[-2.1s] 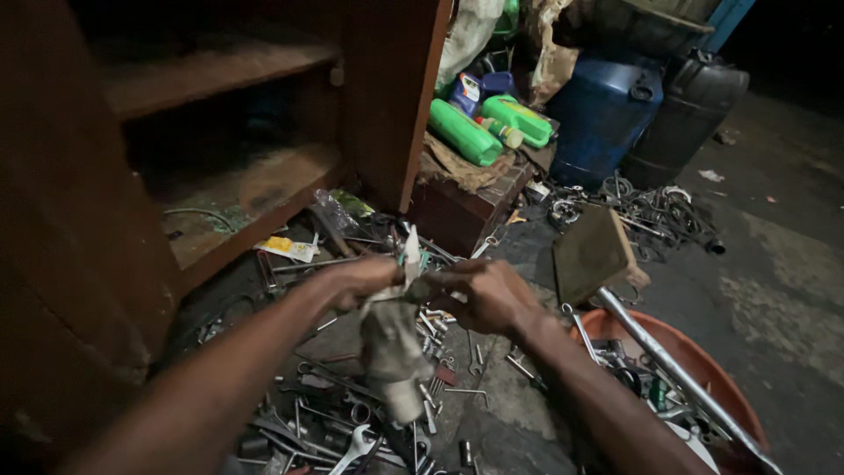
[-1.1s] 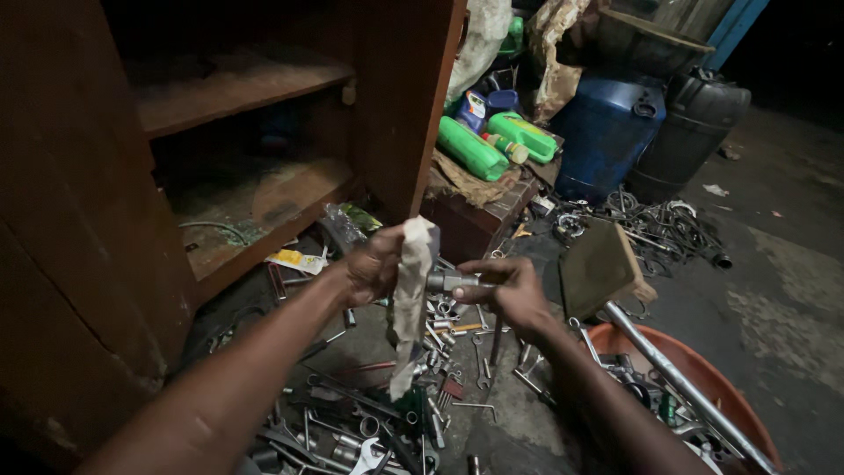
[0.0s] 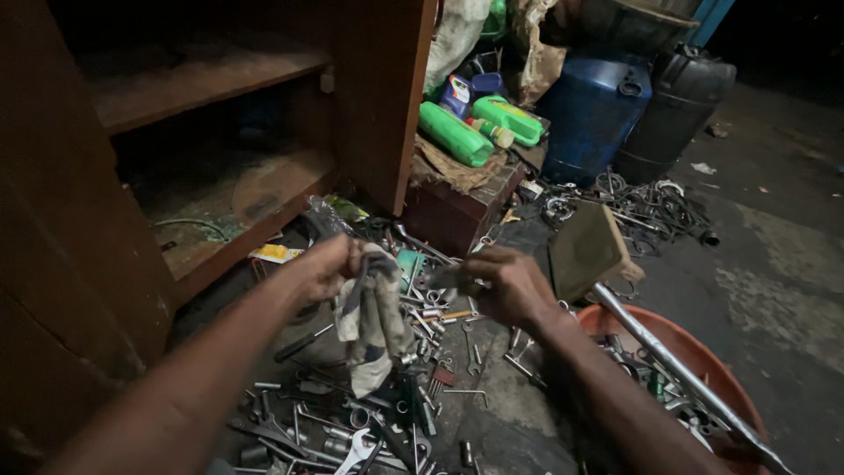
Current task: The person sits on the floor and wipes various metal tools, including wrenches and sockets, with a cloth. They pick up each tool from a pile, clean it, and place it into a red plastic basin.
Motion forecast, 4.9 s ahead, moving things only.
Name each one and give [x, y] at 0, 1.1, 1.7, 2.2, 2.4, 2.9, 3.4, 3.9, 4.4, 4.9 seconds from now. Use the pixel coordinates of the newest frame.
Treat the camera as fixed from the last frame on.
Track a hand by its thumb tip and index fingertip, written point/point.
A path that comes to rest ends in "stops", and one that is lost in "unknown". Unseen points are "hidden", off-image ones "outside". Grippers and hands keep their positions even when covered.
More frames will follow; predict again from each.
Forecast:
dirty off-white cloth: [371, 314] [393, 278] [369, 331] [339, 320] [351, 318] [434, 314] [384, 339] [368, 327] [368, 301] [455, 302]
stubby steel socket tool: [448, 277] [544, 305] hidden hidden hidden hidden hidden hidden hidden hidden
green-handled screwdriver: [411, 402] [411, 402] [407, 386] [425, 363] [454, 320] [456, 308] [446, 306] [450, 289] [445, 258] [417, 267]
left hand: [359, 266]/[375, 261] [379, 240]/[386, 236] [376, 251]/[391, 277] [355, 251]/[367, 266] [363, 254]/[370, 265] [426, 310]/[439, 292] [405, 313]/[415, 307] [392, 299]/[396, 306] [389, 285]/[392, 278] [423, 256]/[437, 259]
right hand: [471, 281]/[453, 276] [536, 325]/[539, 320] [418, 381]/[408, 371] [434, 368]/[430, 367] [464, 332]/[465, 330] [482, 319]/[487, 310] [488, 321]/[480, 305] [504, 305]/[476, 271] [474, 289]/[478, 277] [441, 272]/[436, 275]

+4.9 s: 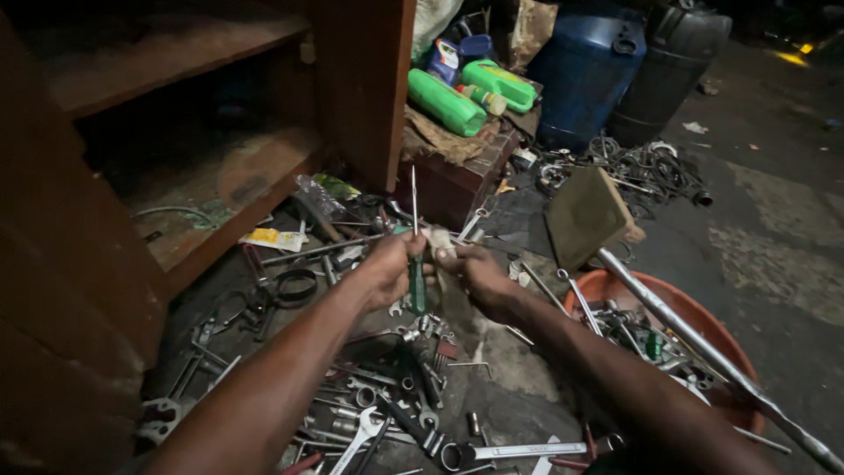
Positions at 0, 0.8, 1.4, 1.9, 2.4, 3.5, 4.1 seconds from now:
dirty off-white cloth: [452, 284] [437, 335] [445, 294] [431, 282] [433, 286] [404, 286] [418, 299]
green-handled screwdriver: [415, 251] [409, 236] [422, 241] [413, 226] [388, 219] [373, 255] [384, 258]
left hand: [417, 237]/[432, 240] [397, 215]/[407, 228] [394, 200]/[408, 210] [392, 189]/[400, 198] [361, 182]/[361, 182] [348, 201]/[357, 197] [366, 204]/[374, 202]
right hand: [437, 253]/[431, 256] [423, 264]/[429, 242] [455, 238]/[443, 254] [438, 235]/[424, 248] [421, 235]/[403, 247] [401, 245]/[389, 258] [412, 250]/[395, 258]

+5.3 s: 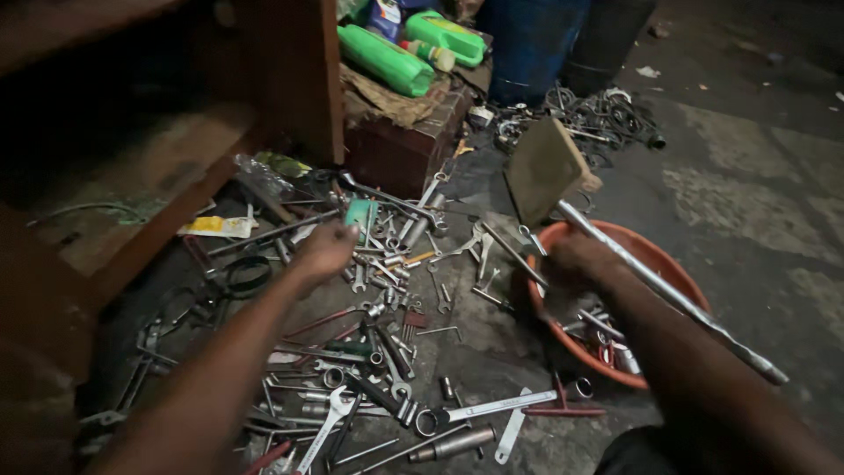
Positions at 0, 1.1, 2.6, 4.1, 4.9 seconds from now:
dirty off-white cloth: [561, 290] [392, 256] [382, 274] [330, 281] [363, 315]
flat dark steel tool: [402, 354] [364, 235] [385, 270] [368, 263] [386, 257]
left hand: [355, 226]/[348, 240] [369, 224]/[379, 232] [373, 266]/[383, 265] [330, 251]/[336, 241] [362, 284]/[369, 288]
right hand: [523, 285]/[532, 269] [405, 223]/[395, 211] [389, 282]/[378, 285] [389, 266]/[386, 276] [412, 239]/[398, 234]

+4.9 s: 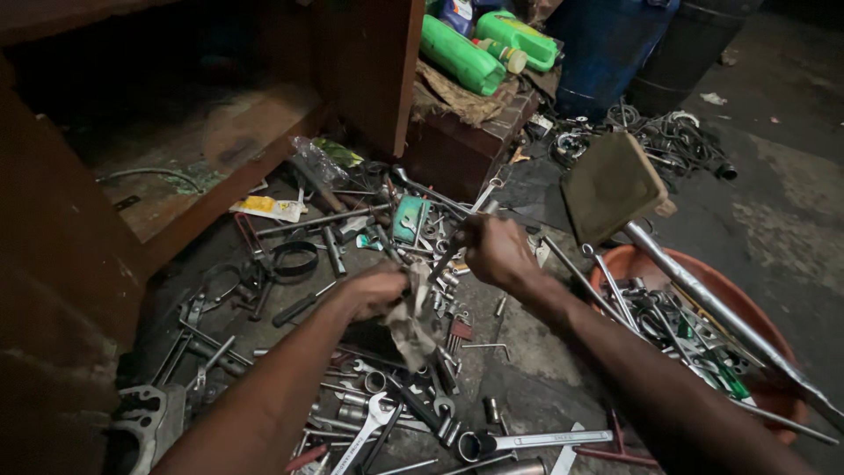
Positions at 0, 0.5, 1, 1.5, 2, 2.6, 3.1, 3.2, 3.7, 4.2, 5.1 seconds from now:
dirty off-white cloth: [410, 317] [409, 290] [384, 299] [435, 279] [410, 267] [415, 257] [421, 293] [419, 286] [392, 347] [348, 264] [350, 274]
flat dark steel tool: [444, 257] [440, 247] [452, 257] [449, 263] [434, 277] [436, 276] [455, 269] [455, 271] [458, 301] [634, 293] hidden
dark steel socket bar: [442, 369] [442, 369] [442, 369] [442, 369] [442, 369] [442, 369] [442, 369] [442, 369] [442, 369] [442, 369] [432, 354]
left hand: [413, 284]/[418, 288] [406, 280]/[418, 274] [377, 245]/[400, 268] [440, 257]/[444, 244] [415, 260]/[418, 248] [410, 237]/[416, 240] [429, 276]/[421, 271] [424, 265]/[426, 263] [412, 285]/[416, 293] [343, 233]/[366, 248] [347, 246]/[367, 255]
right hand: [477, 241]/[460, 234] [451, 230]/[443, 235] [472, 227]/[458, 240] [447, 273]/[443, 255] [431, 289]/[437, 292] [449, 297]/[450, 280] [479, 289]/[478, 276] [480, 289]/[480, 278] [494, 292]/[485, 278] [650, 303]/[653, 291] [437, 376]/[454, 373]

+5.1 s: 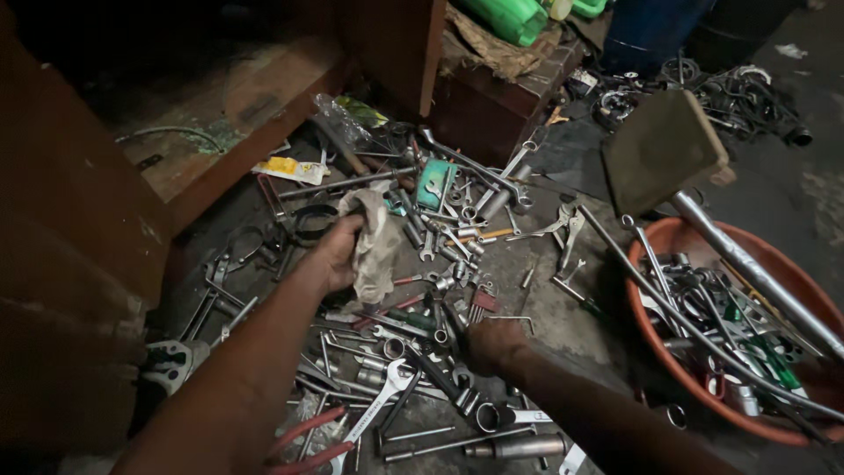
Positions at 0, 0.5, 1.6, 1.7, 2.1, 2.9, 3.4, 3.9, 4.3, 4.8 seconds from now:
dirty off-white cloth: [373, 244] [410, 253] [432, 255] [428, 273] [456, 306] [449, 228] [439, 260] [442, 238] [430, 293] [435, 224]
dark steel socket bar: [456, 330] [469, 257] [474, 249] [470, 250] [495, 260] [487, 239] [476, 269] [474, 266] [478, 278] [520, 228]
left hand: [370, 215]/[391, 225] [408, 222]/[423, 232] [444, 243]/[448, 259] [452, 257]/[450, 263] [498, 286]/[484, 280] [445, 206]/[449, 192] [442, 243]/[465, 240] [450, 223]/[458, 215] [460, 253]/[469, 265] [432, 210]/[439, 202]
right hand: [461, 352]/[479, 349] [472, 282]/[480, 293] [474, 246]/[473, 257] [478, 228]/[471, 253] [501, 231]/[489, 250] [495, 234]/[475, 252] [474, 269]/[462, 258] [471, 257]/[459, 263] [469, 294]/[443, 277] [498, 252]/[498, 226]

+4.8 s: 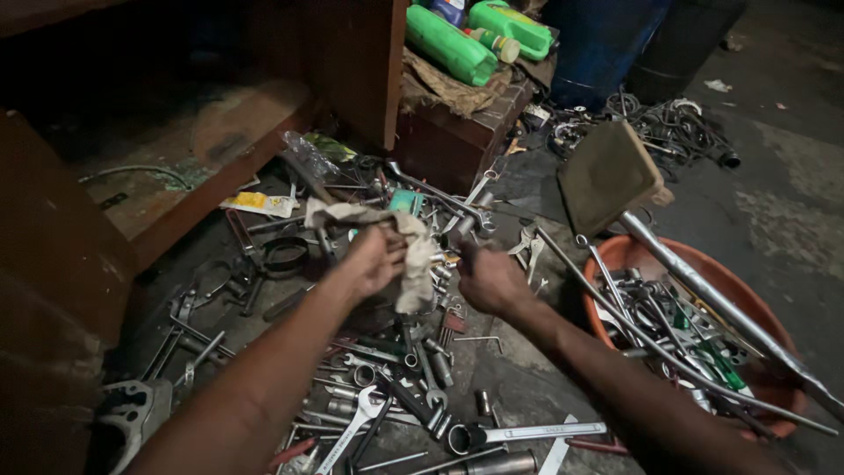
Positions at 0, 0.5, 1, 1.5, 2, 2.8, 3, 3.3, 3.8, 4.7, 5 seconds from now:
dirty off-white cloth: [401, 248] [421, 240] [428, 247] [403, 239] [411, 227] [403, 236] [398, 230] [423, 213] [417, 215] [420, 209] [418, 205]
dark steel socket bar: [462, 237] [454, 231] [456, 235] [514, 276] [589, 267] hidden hidden hidden hidden hidden hidden
left hand: [397, 235]/[404, 227] [430, 234]/[431, 214] [420, 237]/[423, 223] [397, 194]/[416, 204] [405, 199]/[422, 203] [417, 199]/[410, 206] [422, 206]/[413, 206] [423, 176]/[412, 187] [423, 184]/[422, 190] stops
right hand: [458, 270]/[458, 247] [472, 277]/[458, 239] [466, 276]/[453, 247] [522, 291]/[524, 276] [584, 271]/[593, 261] [442, 239]/[445, 232] [432, 226]/[431, 220] [451, 208]/[453, 205] [470, 225]/[467, 219] [466, 207]/[466, 209] [451, 200]/[460, 198]

